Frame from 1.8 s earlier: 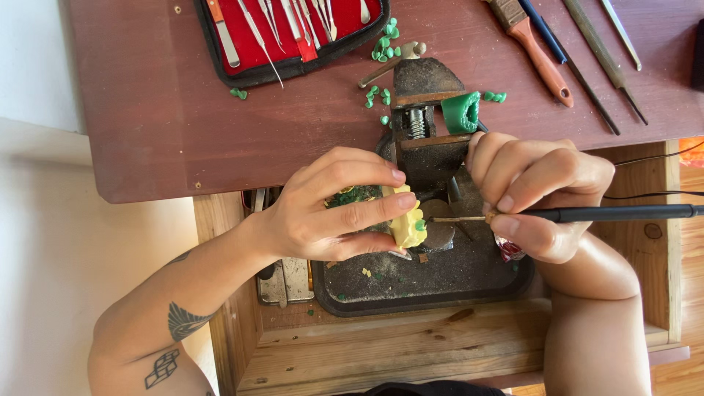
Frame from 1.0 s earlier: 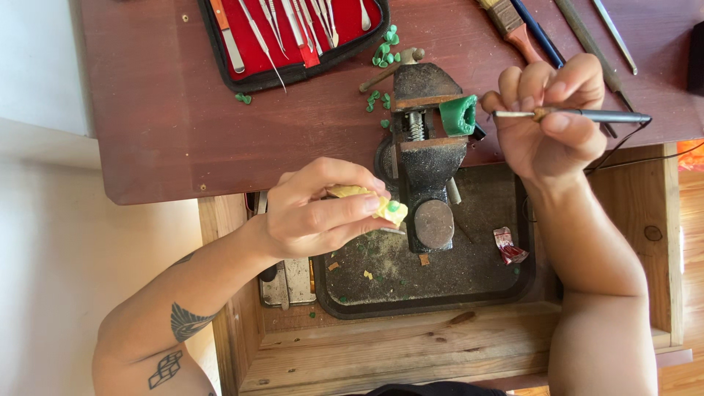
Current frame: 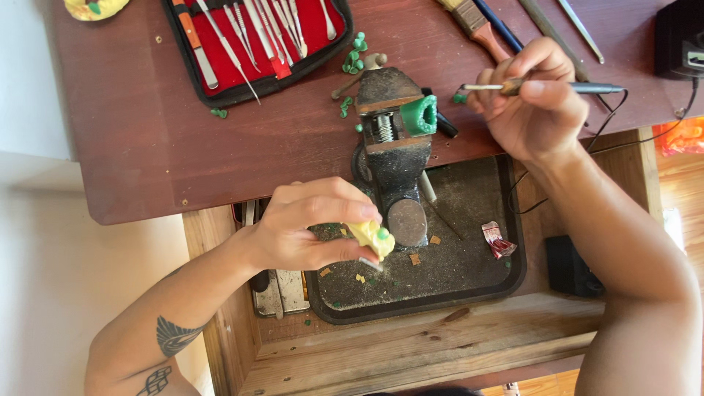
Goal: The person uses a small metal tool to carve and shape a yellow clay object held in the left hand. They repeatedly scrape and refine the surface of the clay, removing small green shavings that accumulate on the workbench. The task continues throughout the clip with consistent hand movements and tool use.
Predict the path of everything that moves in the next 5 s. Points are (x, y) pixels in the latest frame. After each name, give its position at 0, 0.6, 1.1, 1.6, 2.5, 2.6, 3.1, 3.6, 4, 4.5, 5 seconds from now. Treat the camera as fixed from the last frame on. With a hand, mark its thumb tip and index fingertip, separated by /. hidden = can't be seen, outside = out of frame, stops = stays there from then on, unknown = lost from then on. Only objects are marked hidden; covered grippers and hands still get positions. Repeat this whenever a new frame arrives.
yellow dental model: (372, 235) (375, 233) (375, 230) (375, 229) (375, 229) (375, 227) (373, 223) (371, 220) (379, 202) stops
corded wax carving pen: (543, 87) (533, 111) stops
left hand: (375, 258)/(371, 214) (375, 260)/(370, 206) (378, 260)/(371, 204) (378, 256)/(371, 202) (376, 256)/(372, 202) (375, 253)/(372, 201) (373, 252)/(371, 194) (363, 242)/(370, 197) (367, 230)/(389, 182) (369, 234)/(382, 180) (366, 236)/(369, 177)
right hand: (526, 92)/(518, 78) (513, 122)/(508, 108) (508, 124)/(505, 108) stops

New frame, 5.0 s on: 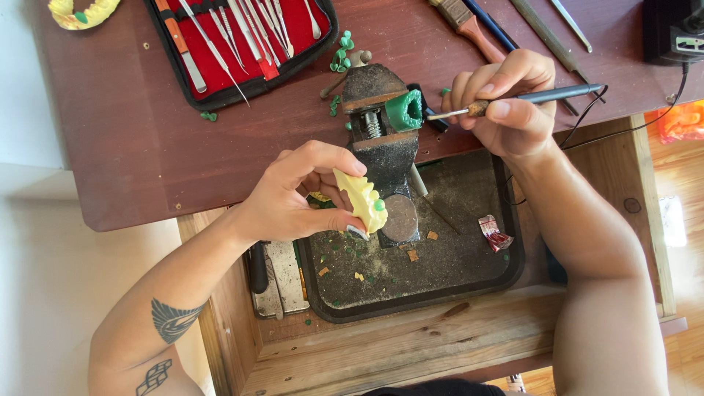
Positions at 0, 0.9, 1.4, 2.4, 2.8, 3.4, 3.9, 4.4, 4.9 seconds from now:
corded wax carving pen: (516, 101) (515, 101) (515, 100) (516, 100) (517, 98) (507, 186) stops
left hand: (357, 231)/(357, 172) (353, 224)/(363, 171) (358, 224)/(363, 172) (359, 227)/(364, 172) (362, 226)/(366, 174) (365, 227)/(372, 179) stops
right hand: (490, 112)/(490, 96) (493, 111)/(490, 96) (492, 111)/(491, 95) (492, 109)/(492, 96) (496, 108)/(493, 94) (463, 199)/(469, 181) (465, 205)/(471, 187) stops

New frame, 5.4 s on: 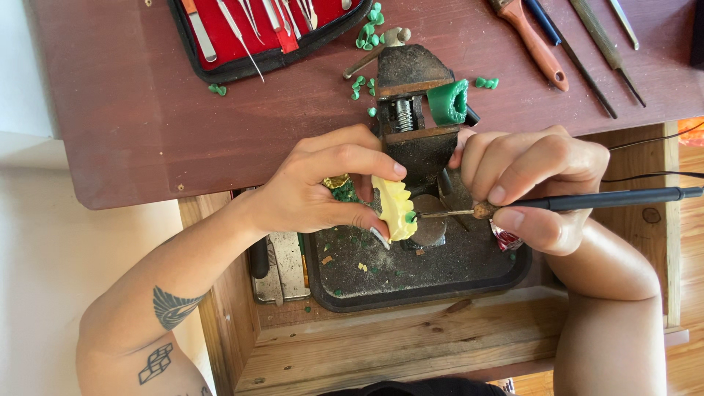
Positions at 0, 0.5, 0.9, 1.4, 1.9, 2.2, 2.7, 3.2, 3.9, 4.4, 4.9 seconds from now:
yellow dental model: (395, 207) (394, 208) (395, 208) (395, 209) (395, 208) (395, 209) (394, 210) (380, 189) stops
corded wax carving pen: (557, 204) (557, 203) (556, 203) (557, 202) (555, 203) (555, 204) (556, 204) (548, 198) (541, 199) stops
left hand: (383, 229)/(398, 176) (383, 228)/(398, 177) (383, 231)/(399, 177) (383, 228)/(398, 177) (383, 229)/(398, 179) (384, 230)/(397, 177) (383, 232)/(398, 179) (374, 213)/(361, 161) (375, 215)/(363, 161) stops
right hand: (497, 213)/(503, 197) (497, 214)/(503, 199) (499, 213)/(505, 197) (497, 216)/(504, 197) (497, 215)/(504, 196) (495, 214)/(504, 199) (499, 215)/(507, 199) (504, 202)/(510, 182) (489, 200)/(499, 180) (494, 195)/(502, 178) (493, 193)/(499, 177)

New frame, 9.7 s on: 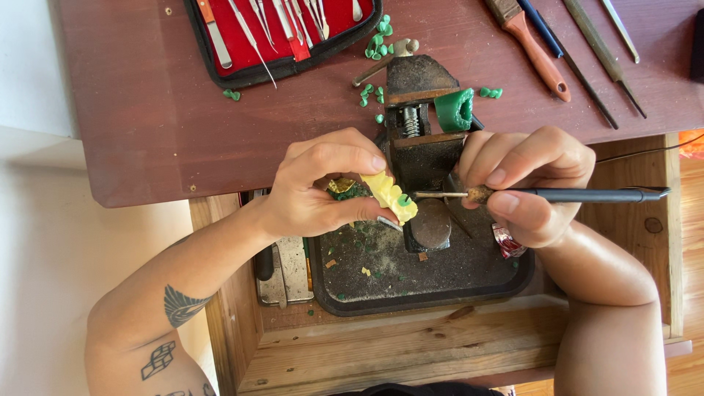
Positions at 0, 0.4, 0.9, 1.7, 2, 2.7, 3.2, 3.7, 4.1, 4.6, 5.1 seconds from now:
corded wax carving pen: (541, 195) (541, 194) (540, 194) (540, 193) (540, 192) (539, 193) (541, 193) (561, 160) (566, 101) (559, 95) (557, 93)
left hand: (385, 215)/(378, 170) (385, 216)/(378, 168) (387, 216)/(379, 168) (385, 215)/(378, 167) (386, 215)/(377, 166) (387, 217)/(378, 167) (386, 217)/(377, 167) (381, 211)/(373, 160) (378, 206)/(377, 157) (384, 232)/(385, 172) (392, 225)/(385, 174)
right hand: (496, 196)/(502, 181) (495, 194)/(501, 179) (496, 194)/(502, 179) (497, 193)/(502, 178) (497, 192)/(503, 177) (495, 194)/(504, 179) (497, 194)/(502, 179) (534, 170)/(533, 146) (545, 102)/(546, 91) (537, 92)/(539, 83) (535, 92)/(536, 83)

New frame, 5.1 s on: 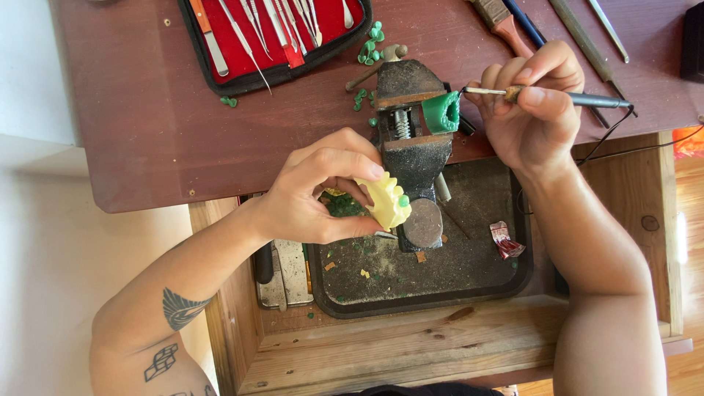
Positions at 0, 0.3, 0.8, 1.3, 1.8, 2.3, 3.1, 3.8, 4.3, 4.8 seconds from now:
yellow dental model: (385, 199) (385, 201) (379, 196) (392, 211) stops
left hand: (386, 228)/(377, 177) (386, 227)/(376, 176) (376, 236)/(370, 167) (389, 244)/(390, 183) (389, 240)/(391, 188) stops

